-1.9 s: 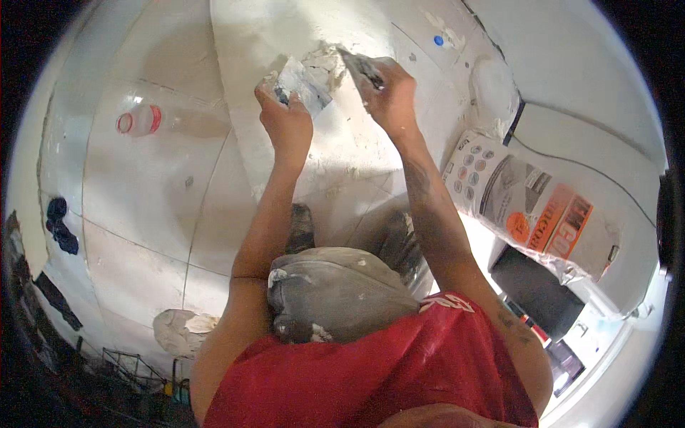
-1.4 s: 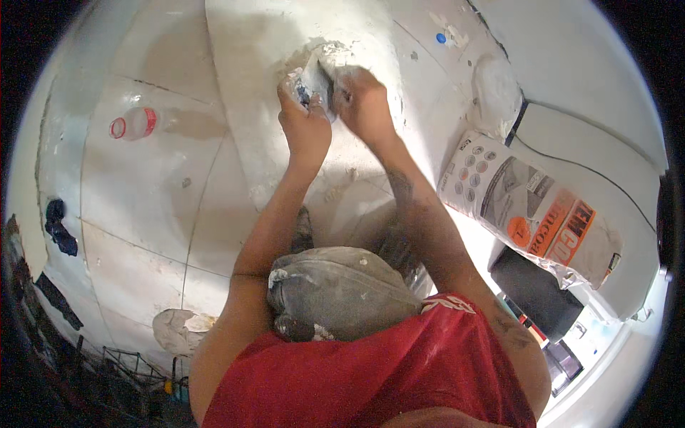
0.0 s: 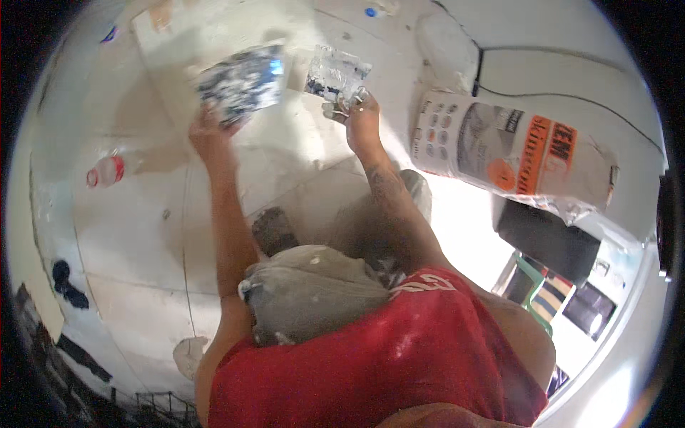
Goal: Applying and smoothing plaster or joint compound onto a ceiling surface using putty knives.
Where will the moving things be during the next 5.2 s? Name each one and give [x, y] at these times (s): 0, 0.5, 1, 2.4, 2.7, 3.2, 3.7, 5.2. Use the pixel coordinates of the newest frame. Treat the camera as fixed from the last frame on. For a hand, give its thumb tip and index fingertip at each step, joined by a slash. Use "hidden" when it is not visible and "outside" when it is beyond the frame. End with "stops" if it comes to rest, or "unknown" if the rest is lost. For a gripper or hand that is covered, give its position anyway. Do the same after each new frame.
wide metal putty knife: [242, 83] [255, 80] [272, 82] [264, 105] [273, 101] [258, 98] [262, 101] [257, 96]
wide metal putty knife: [337, 75] [379, 71] [277, 117] [272, 93] [294, 57] [322, 75] [319, 64] [299, 114]
left hand: [223, 111]/[212, 107] [243, 102]/[247, 101] [247, 101]/[254, 111] [265, 110]/[267, 110] [248, 111]/[249, 117] [257, 110]/[254, 104] [256, 111]/[254, 109] [248, 120]/[254, 120]
right hand: [343, 98]/[344, 91] [391, 81]/[385, 70] [302, 142]/[287, 115] [285, 99]/[277, 82] [314, 68]/[301, 50] [340, 93]/[326, 71] [328, 82]/[320, 61] [338, 134]/[315, 111]

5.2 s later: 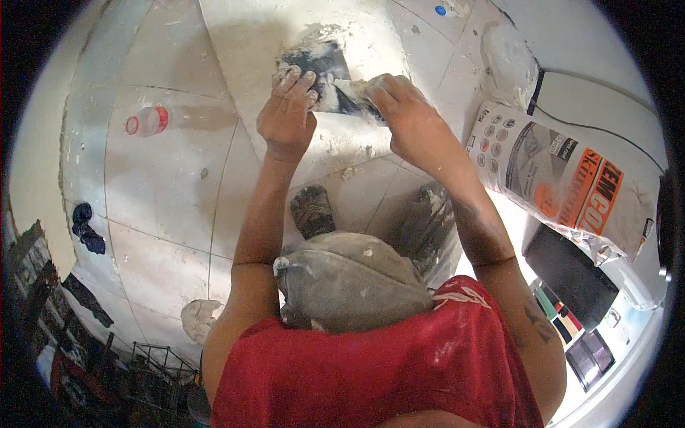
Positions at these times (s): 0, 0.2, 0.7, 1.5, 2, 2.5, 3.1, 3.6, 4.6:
wide metal putty knife: [316, 71] [339, 96] [307, 74] [321, 83] [345, 64] [372, 74] [331, 74] [316, 85] [318, 78]
wide metal putty knife: [359, 96] [358, 72] [388, 54] [386, 41] [385, 79] [406, 99] [422, 83] [331, 79] [341, 65]
left hand: [304, 94]/[310, 94] [314, 107]/[328, 96] [293, 86]/[283, 85] [308, 92]/[294, 86] [327, 79]/[334, 74] [352, 87]/[361, 91] [319, 89]/[314, 78] [319, 91]/[321, 80] [318, 84]/[313, 81]
right hand: [396, 124]/[376, 96] [394, 91]/[373, 68] [403, 68]/[399, 44] [399, 61]/[394, 38] [388, 110]/[377, 89] [409, 97]/[398, 85] [428, 92]/[431, 75] [343, 99]/[342, 75] [357, 79]/[355, 59]

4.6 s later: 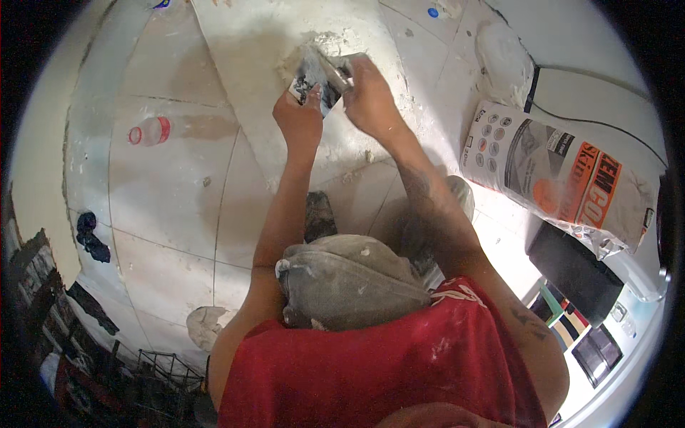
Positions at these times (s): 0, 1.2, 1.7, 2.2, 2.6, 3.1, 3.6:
wide metal putty knife: [314, 86] [342, 108] [323, 102] [308, 105] [250, 100] [303, 73] [305, 65]
wide metal putty knife: [335, 72] [355, 80] [359, 100] [385, 49] [382, 64] [397, 71] [407, 88]
left hand: [313, 91]/[309, 88] [324, 114]/[326, 113] [313, 106]/[312, 113] [291, 128]/[295, 116] [227, 125]/[228, 107] [286, 93]/[247, 86] [310, 95]/[298, 73]
right hand: [351, 85]/[348, 65] [375, 84]/[352, 69] [390, 114]/[370, 91] [398, 63]/[389, 46] [407, 84]/[399, 66] [422, 94]/[413, 73] [421, 100]/[422, 85]

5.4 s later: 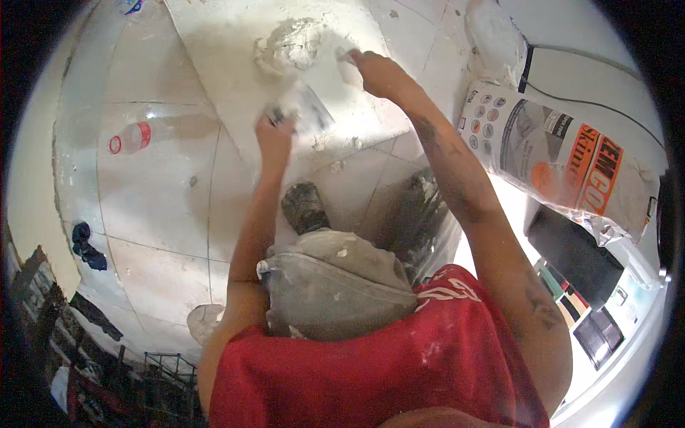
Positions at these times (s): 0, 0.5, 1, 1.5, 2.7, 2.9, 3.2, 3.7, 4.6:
wide metal putty knife: [302, 110] [337, 163] [332, 151] [324, 134] [315, 123] [307, 119] [300, 106] [304, 94] [298, 81]
wide metal putty knife: [348, 64] [359, 63] [334, 36] [345, 50] [338, 27] [351, 42] [370, 59] [364, 94] [316, 90]
left hand: [295, 115]/[288, 113] [330, 162]/[325, 155] [320, 149]/[319, 139] [315, 138]/[312, 124] [286, 117]/[295, 113] [292, 126]/[287, 112] [280, 120]/[276, 99] [263, 92]/[272, 83] [274, 73]/[273, 75]
right hand: [368, 77]/[355, 63] [349, 75]/[332, 69] [354, 49]/[337, 43] [349, 62]/[334, 57] [358, 34]/[336, 22] [349, 54]/[325, 48] [376, 69]/[360, 56] [392, 113]/[371, 85] [346, 89]/[304, 83]

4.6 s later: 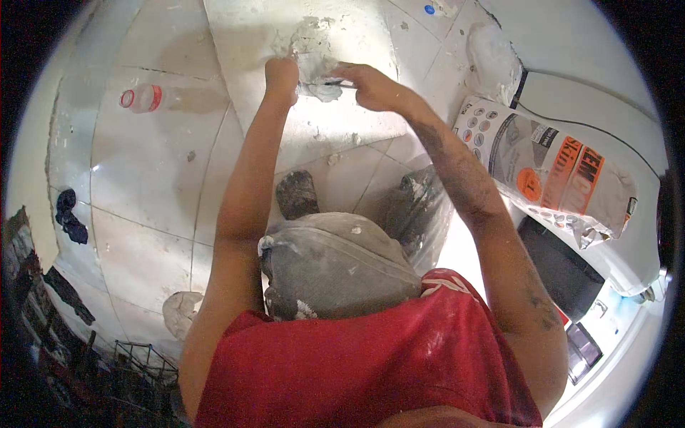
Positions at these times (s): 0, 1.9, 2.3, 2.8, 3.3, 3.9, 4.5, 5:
wide metal putty knife: [314, 75] [623, 165] [625, 346] [579, 366] [564, 368] [550, 363] [543, 382] [542, 375]
wide metal putty knife: [335, 81] [521, 213] [522, 265] [525, 354] [539, 367] [537, 385] [544, 389] [547, 377]
left hand: [294, 63]/[291, 65] [629, 212]/[613, 137] [646, 315]/[637, 310] [587, 360]/[583, 360] [569, 365]/[567, 366] [556, 360]/[552, 361] [546, 380]/[542, 381] [545, 373]/[542, 374]
right hand: [362, 86]/[325, 73] [520, 230]/[518, 221] [511, 285]/[511, 274] [523, 355]/[527, 351] [533, 375]/[535, 370] [537, 388]/[537, 384] [543, 391]/[543, 391] [546, 380]/[546, 378]

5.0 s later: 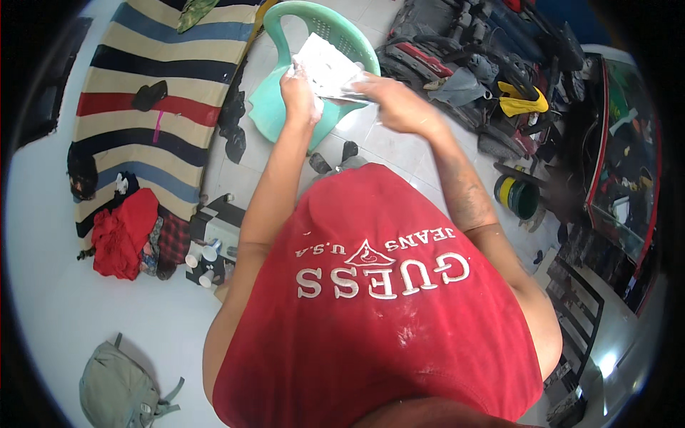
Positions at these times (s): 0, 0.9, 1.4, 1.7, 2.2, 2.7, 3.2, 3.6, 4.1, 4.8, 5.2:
wide metal putty knife: [326, 67] outside [296, 13] [275, 65] outside [287, 0] [274, 38] [266, 24] outside hidden hidden
wide metal putty knife: [351, 96] hidden hidden [472, 60] [393, 126] [381, 113] [357, 157] [422, 157] hidden hidden hidden
left hand: [296, 63]/[306, 57] [281, 15]/[302, 13] [280, 27]/[299, 25] [261, 53]/[286, 54] outside outside [267, 29]/[276, 32] [253, 17]/[269, 16] outside unknown

